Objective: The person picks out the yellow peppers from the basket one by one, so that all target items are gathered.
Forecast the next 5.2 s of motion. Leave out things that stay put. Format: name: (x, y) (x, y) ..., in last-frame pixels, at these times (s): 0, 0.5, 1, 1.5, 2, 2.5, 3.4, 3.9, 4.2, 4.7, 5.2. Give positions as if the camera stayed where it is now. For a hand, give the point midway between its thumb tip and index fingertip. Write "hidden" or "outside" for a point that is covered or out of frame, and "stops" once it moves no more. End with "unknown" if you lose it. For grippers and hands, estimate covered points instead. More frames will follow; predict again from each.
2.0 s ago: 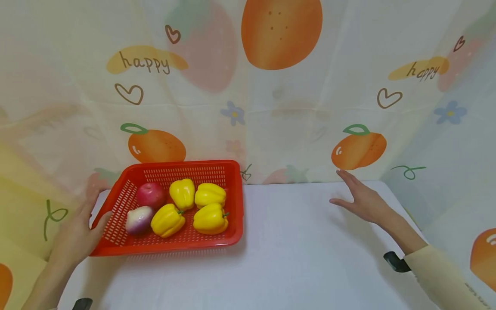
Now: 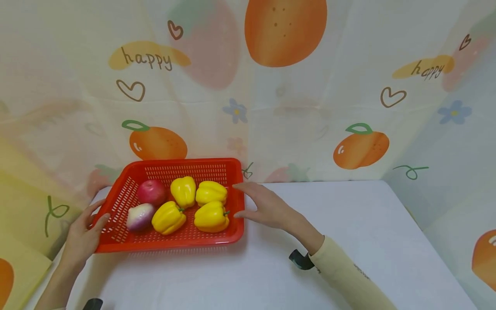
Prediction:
yellow bell pepper: (212, 217) (212, 217) (209, 218) (201, 216) (202, 209) (214, 198) (263, 174) (273, 181) (275, 185) stops
right hand: (229, 201) (215, 206) (212, 216) (202, 215) (201, 205) (211, 197) (261, 173) (270, 179) (272, 182) stops

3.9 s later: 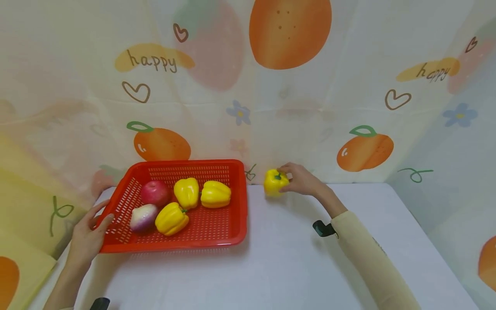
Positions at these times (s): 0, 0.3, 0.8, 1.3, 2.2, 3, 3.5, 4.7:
right hand: (273, 181) (275, 184) (275, 183) (278, 181) (248, 168) (210, 181) (190, 186) (194, 192)

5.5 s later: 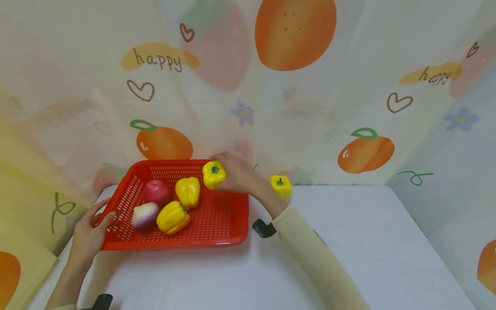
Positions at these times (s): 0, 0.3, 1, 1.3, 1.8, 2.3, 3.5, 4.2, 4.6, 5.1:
yellow bell pepper: (214, 175) (227, 171) (272, 161) (289, 162) (304, 168) (306, 184) (305, 188) stops
right hand: (207, 174) (222, 170) (267, 161) (283, 163) (298, 167) (300, 181) (299, 181) (288, 168) (271, 165) (246, 170)

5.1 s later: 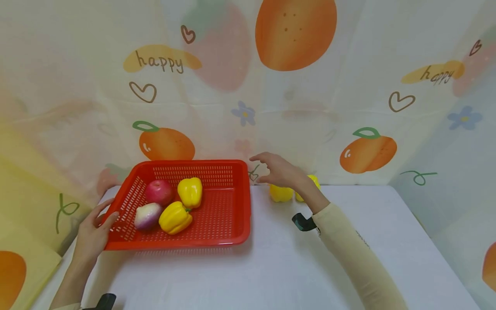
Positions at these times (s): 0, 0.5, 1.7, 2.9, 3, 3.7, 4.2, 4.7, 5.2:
yellow bell pepper: (175, 219) (175, 219) (175, 219) (173, 221) (173, 221) (170, 224) (172, 214) (193, 193) (230, 177)
right hand: (248, 170) (215, 179) (181, 197) (172, 220) (171, 220) (169, 223) (167, 215) (189, 192) (223, 178)

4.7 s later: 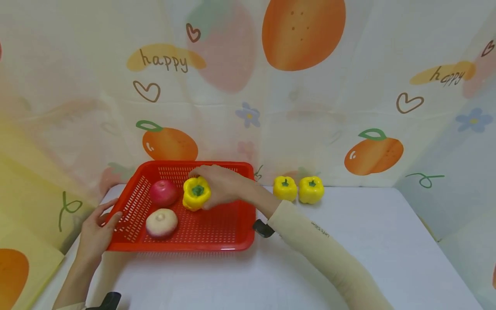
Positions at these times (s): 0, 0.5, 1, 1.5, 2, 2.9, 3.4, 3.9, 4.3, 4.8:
yellow bell pepper: (196, 194) (234, 178) (260, 179) (291, 174) (322, 169) (336, 191) stops
right hand: (192, 192) (226, 179) (252, 179) (282, 174) (316, 170) (329, 190) (329, 191) (327, 183) (316, 168) (290, 160)

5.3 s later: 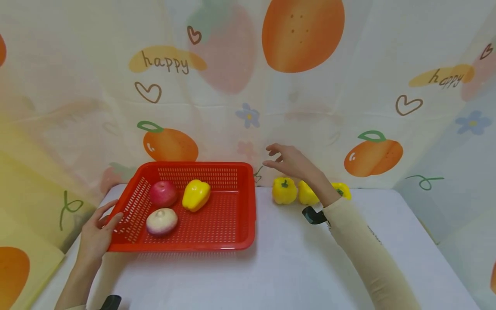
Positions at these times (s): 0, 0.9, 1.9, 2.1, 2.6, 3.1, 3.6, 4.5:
yellow bell pepper: (196, 195) (196, 195) (196, 195) (195, 196) (196, 195) (203, 184) (213, 179) (271, 170)
right hand: (260, 158) (221, 170) (200, 186) (196, 190) (192, 193) (199, 182) (207, 180) (264, 171)

